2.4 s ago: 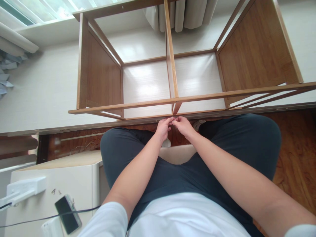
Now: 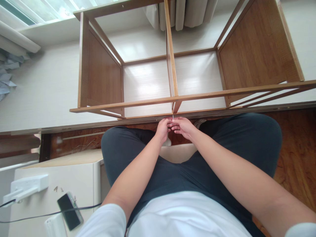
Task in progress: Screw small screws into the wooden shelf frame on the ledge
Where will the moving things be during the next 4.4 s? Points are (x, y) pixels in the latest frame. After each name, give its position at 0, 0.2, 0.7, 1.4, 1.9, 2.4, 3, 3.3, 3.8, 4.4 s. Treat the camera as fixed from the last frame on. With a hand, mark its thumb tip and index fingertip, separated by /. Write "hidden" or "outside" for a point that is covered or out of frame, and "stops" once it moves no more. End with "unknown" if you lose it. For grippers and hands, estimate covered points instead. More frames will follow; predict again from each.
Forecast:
left hand: (171, 121)/(172, 119) (171, 123)/(172, 120) (172, 122)/(172, 122) (174, 123)/(174, 123) (175, 122)/(174, 127) stops

